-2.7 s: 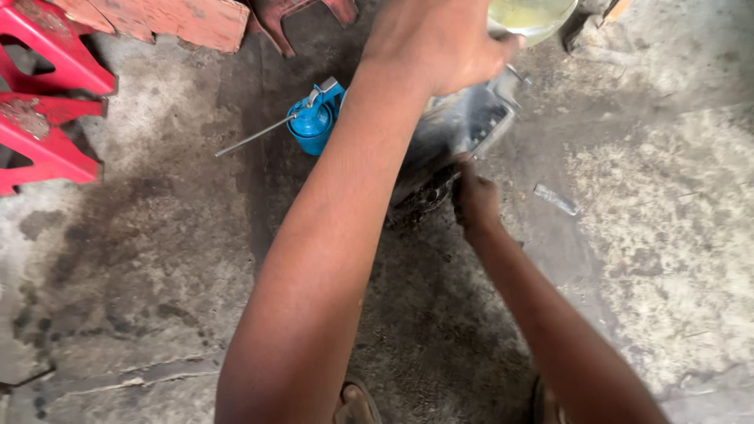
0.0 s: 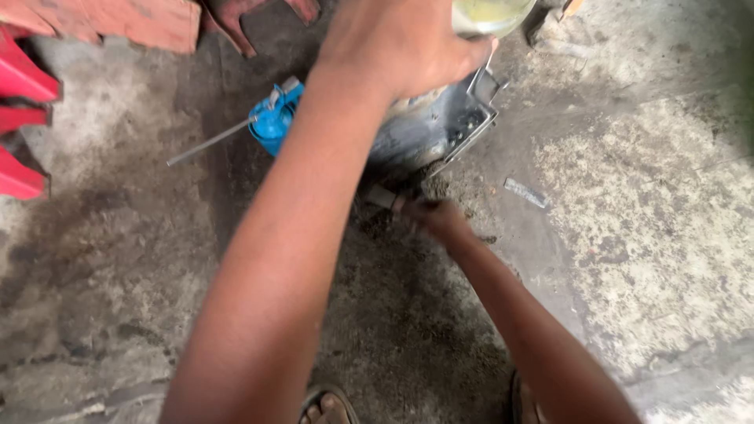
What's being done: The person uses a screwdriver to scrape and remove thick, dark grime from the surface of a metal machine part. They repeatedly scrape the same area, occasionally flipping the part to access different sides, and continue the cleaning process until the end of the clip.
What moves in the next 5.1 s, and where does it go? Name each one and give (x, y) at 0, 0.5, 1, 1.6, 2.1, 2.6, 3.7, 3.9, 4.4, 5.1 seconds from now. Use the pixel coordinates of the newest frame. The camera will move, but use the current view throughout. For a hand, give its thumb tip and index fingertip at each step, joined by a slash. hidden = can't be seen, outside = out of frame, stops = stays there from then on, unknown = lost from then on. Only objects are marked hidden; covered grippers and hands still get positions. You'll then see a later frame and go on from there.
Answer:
grimy metal fan cover: (418, 127) (422, 128) (425, 130) (450, 119) (432, 156) (460, 271) (470, 264) (491, 276) (510, 291) (505, 271)
green and black handled screwdriver: (403, 205) (389, 204) (418, 181) (471, 206) (516, 228) (487, 113) (530, 131) (642, 141) (632, 196) (649, 176)
right hand: (402, 206)/(411, 220) (392, 208)/(412, 232) (418, 172)/(420, 194) (445, 155)/(439, 188) (513, 225)/(490, 243) (484, 106)/(486, 110) (540, 142)/(526, 172) (657, 148)/(603, 199) (655, 175)/(610, 217) (668, 161)/(615, 191)

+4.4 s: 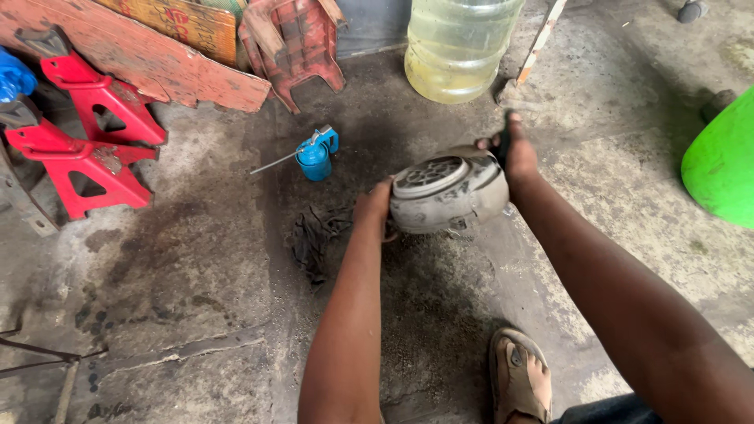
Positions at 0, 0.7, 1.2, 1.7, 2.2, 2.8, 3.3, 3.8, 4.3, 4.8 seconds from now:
grimy metal fan cover: (448, 192) (447, 185) (439, 191) (414, 168) (374, 152) (371, 144) (374, 169) (362, 167) (348, 109) (395, 126)
green and black handled screwdriver: (507, 124) (525, 121) (516, 128) (477, 82) (480, 138) (424, 206) (442, 185) (439, 179) (431, 148) (447, 161)
left hand: (391, 173)/(377, 193) (389, 164)/(380, 176) (379, 171)/(377, 180) (392, 103)/(392, 129) (379, 105)/(361, 108) (354, 81)/(335, 85) (324, 123)/(316, 121) (297, 141)/(295, 147) (326, 62)/(312, 53) (382, 85)/(370, 71)
right hand: (517, 112)/(496, 137) (533, 112)/(509, 133) (518, 125)/(501, 149) (477, 87)/(469, 111) (477, 150)/(475, 150) (420, 210)/(428, 209) (438, 188)/(445, 195) (435, 181)/(451, 172) (429, 152)/(448, 149) (442, 160)/(449, 168)

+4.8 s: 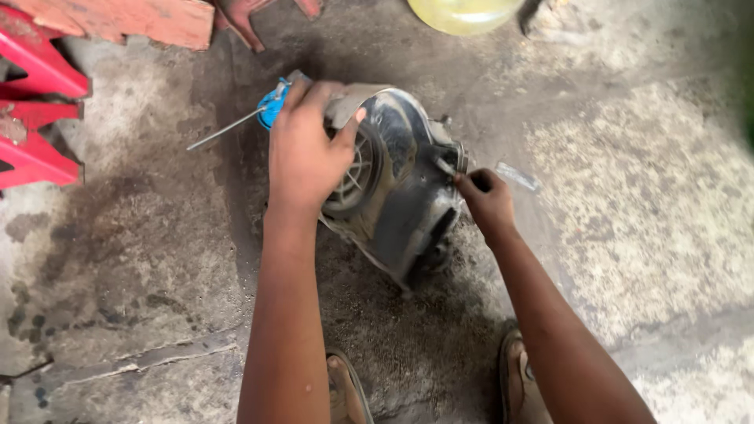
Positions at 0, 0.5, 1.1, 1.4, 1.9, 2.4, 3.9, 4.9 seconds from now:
grimy metal fan cover: (386, 177) (438, 173) (395, 226) (399, 236) (386, 212) (381, 180) (364, 143) (361, 135)
green and black handled screwdriver: (459, 177) (552, 168) (525, 235) (511, 219) (465, 242) (402, 217) (391, 221) (377, 221)
left hand: (363, 114)/(342, 89) (466, 114)/(469, 42) (401, 166)/(358, 122) (392, 176)/(357, 117) (416, 175)/(414, 85) (419, 137)/(417, 52) (381, 78)/(359, 56) (374, 72)/(353, 68)
right hand: (453, 177)/(462, 184) (550, 170)/(532, 192) (527, 238)/(512, 255) (513, 225)/(504, 237) (462, 247)/(471, 250) (399, 224)/(412, 216) (392, 225)/(403, 220) (376, 226)/(388, 221)

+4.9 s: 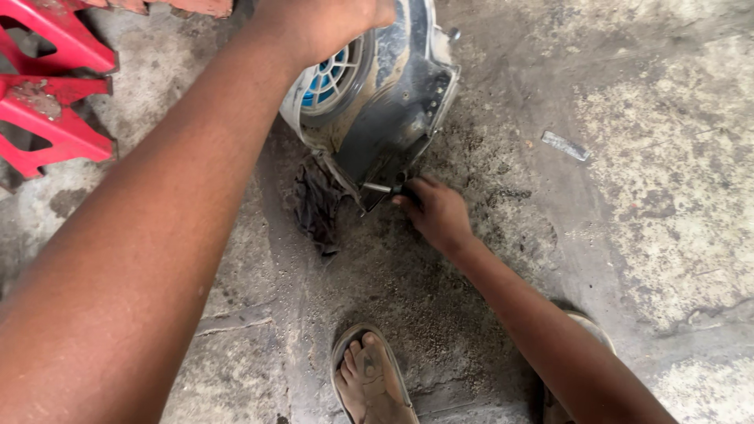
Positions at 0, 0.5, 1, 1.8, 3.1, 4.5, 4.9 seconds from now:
grimy metal fan cover: (372, 94) (370, 95) (365, 93) (375, 92) (391, 107) (384, 96) (387, 101)
green and black handled screwdriver: (395, 191) (400, 182) (391, 203) (382, 218) (351, 213) (355, 203) (360, 199)
left hand: (385, 16)/(362, 14) (384, 19)/(363, 26) (379, 19)/(351, 8) (309, 93)/(315, 1) (321, 156)/(310, 41) (335, 97)/outside (344, 105)/outside
right hand: (394, 196)/(408, 190) (396, 193)/(406, 195) (393, 210)/(407, 203) (382, 224)/(393, 234) (359, 219)/(361, 237) (357, 211)/(370, 233) (357, 202)/(368, 222)

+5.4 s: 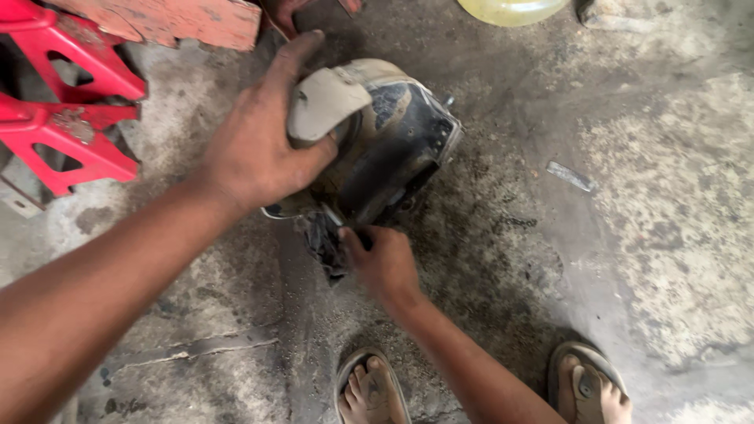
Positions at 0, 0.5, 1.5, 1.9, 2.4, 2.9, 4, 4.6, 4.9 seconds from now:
grimy metal fan cover: (365, 139) (368, 141) (383, 153) (384, 148) (379, 155) (380, 144) (363, 148) (357, 153) (360, 161)
green and black handled screwdriver: (344, 226) (345, 223) (366, 238) (363, 225) (376, 241) (371, 215) (361, 251) (364, 249) (375, 255)
left hand: (327, 139)/(313, 30) (328, 142)/(319, 33) (346, 160)/(349, 36) (339, 155)/(344, 39) (339, 158)/(343, 43) (347, 149)/(340, 46) (322, 181)/(315, 72) (301, 198)/(292, 99) (303, 197)/(297, 98)
right hand: (342, 230)/(349, 245) (350, 233)/(361, 247) (366, 239)/(381, 265) (362, 230)/(374, 246) (366, 238)/(375, 242) (365, 223)/(379, 219) (361, 256)/(373, 271) (370, 243)/(374, 274) (381, 246)/(381, 274)

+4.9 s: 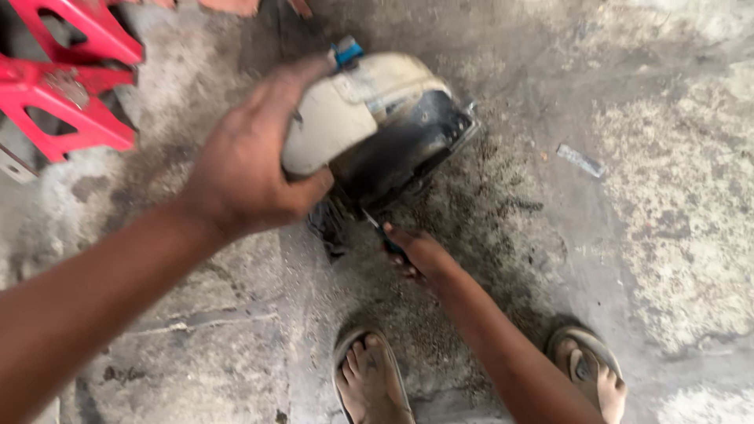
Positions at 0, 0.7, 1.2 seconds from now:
left hand: (318, 165)/(314, 60) (340, 174)/(341, 52) (335, 165)/(337, 49)

